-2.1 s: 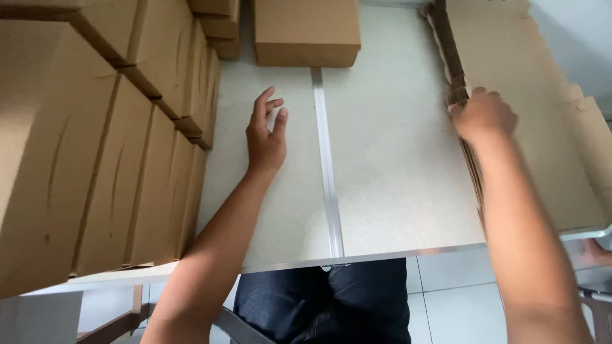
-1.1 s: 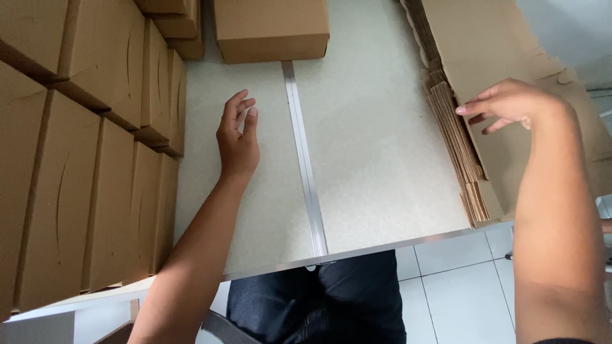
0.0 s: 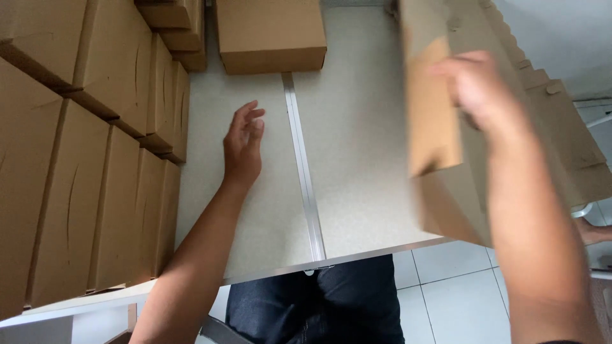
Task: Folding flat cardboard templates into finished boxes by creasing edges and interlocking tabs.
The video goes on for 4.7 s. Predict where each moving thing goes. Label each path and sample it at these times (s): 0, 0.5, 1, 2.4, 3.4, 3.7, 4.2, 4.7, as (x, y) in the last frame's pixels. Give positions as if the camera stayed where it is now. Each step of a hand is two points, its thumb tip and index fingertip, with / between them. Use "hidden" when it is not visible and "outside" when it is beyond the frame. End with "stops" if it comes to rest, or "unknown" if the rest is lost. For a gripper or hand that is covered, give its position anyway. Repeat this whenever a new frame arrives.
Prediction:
brown cardboard box template: (459, 110) (373, 111) (354, 110) (337, 108) (338, 105) (337, 102) (335, 101) (317, 109)
left hand: (260, 121)/(257, 104) (279, 151)/(263, 106) (238, 121)/(244, 115) (252, 129)/(254, 123) (215, 114)/(245, 94) (213, 109)/(239, 87) (222, 105)/(237, 96) (198, 106)/(208, 122)
right hand: (431, 72)/(439, 77) (327, 75)/(319, 82) (334, 116)/(328, 108) (311, 226)/(309, 222) (293, 202)/(286, 205) (294, 202)/(290, 206) (319, 188)/(320, 193) (303, 244)/(286, 218)

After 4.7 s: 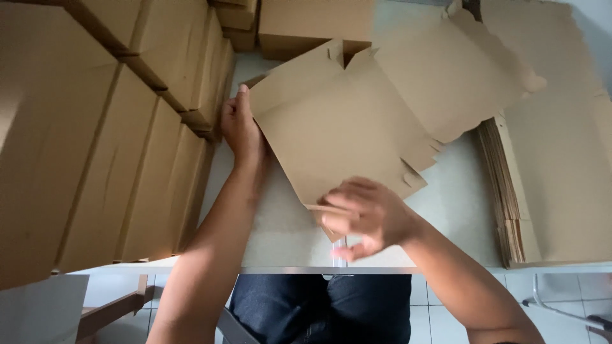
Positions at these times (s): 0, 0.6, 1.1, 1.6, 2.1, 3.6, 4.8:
brown cardboard box template: (368, 110) (372, 105) (378, 98) (392, 97) (395, 96) (402, 97) (414, 90)
left hand: (243, 89)/(249, 106) (258, 86)/(257, 79) (271, 89)/(258, 66) (318, 145)/(318, 145) (320, 148)/(316, 147) (332, 175)/(325, 159) (324, 142)/(322, 145)
right hand: (331, 252)/(318, 221) (322, 202)/(326, 188) (306, 174)/(312, 172) (327, 158)/(328, 161) (328, 150)/(329, 160) (334, 151)/(335, 161) (320, 164)/(333, 122)

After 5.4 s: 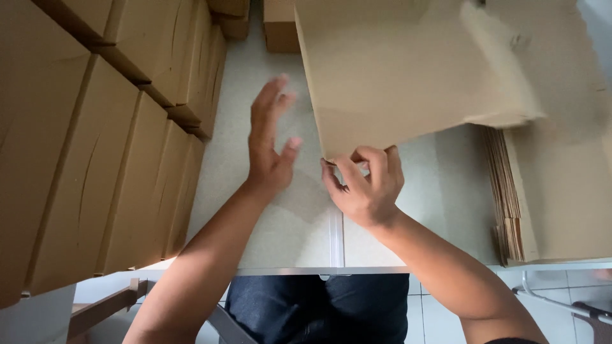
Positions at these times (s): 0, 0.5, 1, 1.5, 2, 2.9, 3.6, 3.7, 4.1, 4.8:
brown cardboard box template: (397, 72) (344, 73) (346, 79) (384, 69) (396, 66) (351, 69) (364, 61) (365, 61) (368, 53) (366, 47)
left hand: (295, 140)/(295, 93) (226, 108)/(209, 72) (261, 135)/(224, 88) (318, 149)/(326, 124) (329, 144)/(350, 118) (322, 154)/(337, 121) (324, 145)/(318, 97) (326, 144)/(314, 96) (327, 146)/(308, 94) (329, 155)/(299, 95)
right hand: (334, 160)/(337, 165) (351, 176)/(377, 182) (376, 188)/(410, 169) (459, 102)/(452, 91) (459, 102)/(466, 89) (418, 86)/(428, 51) (347, 147)/(352, 150) (333, 153)/(347, 154) (340, 145)/(346, 155) (341, 146)/(347, 153)

